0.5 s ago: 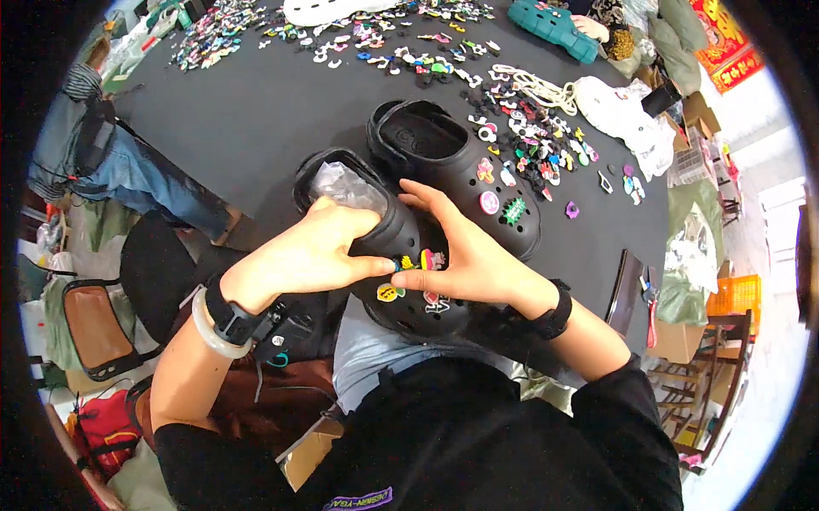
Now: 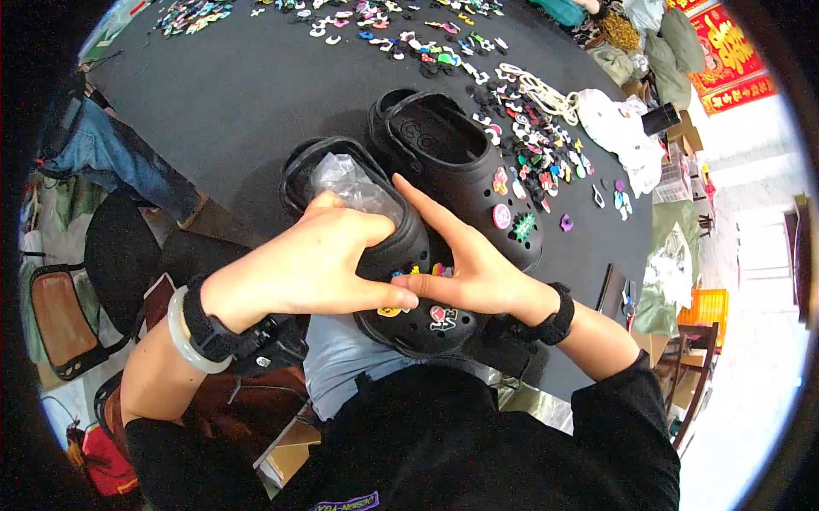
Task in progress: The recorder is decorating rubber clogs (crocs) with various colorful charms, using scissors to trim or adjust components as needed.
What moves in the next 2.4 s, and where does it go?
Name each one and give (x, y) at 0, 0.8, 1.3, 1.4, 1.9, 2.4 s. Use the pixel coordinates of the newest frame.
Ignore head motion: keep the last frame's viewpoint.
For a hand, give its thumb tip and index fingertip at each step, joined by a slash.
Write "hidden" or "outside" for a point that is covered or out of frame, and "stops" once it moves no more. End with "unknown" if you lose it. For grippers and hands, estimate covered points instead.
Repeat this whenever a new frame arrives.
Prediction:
left hand: (390, 304)/(370, 264) (403, 277)/(370, 253) (397, 269)/(387, 259) (398, 263)/(389, 254) (392, 252)/(377, 262) (394, 252)/(363, 261)
right hand: (399, 292)/(402, 178) (399, 299)/(407, 183) (401, 277)/(398, 181) (402, 265)/(398, 171) (390, 292)/(406, 183) (401, 291)/(401, 185)

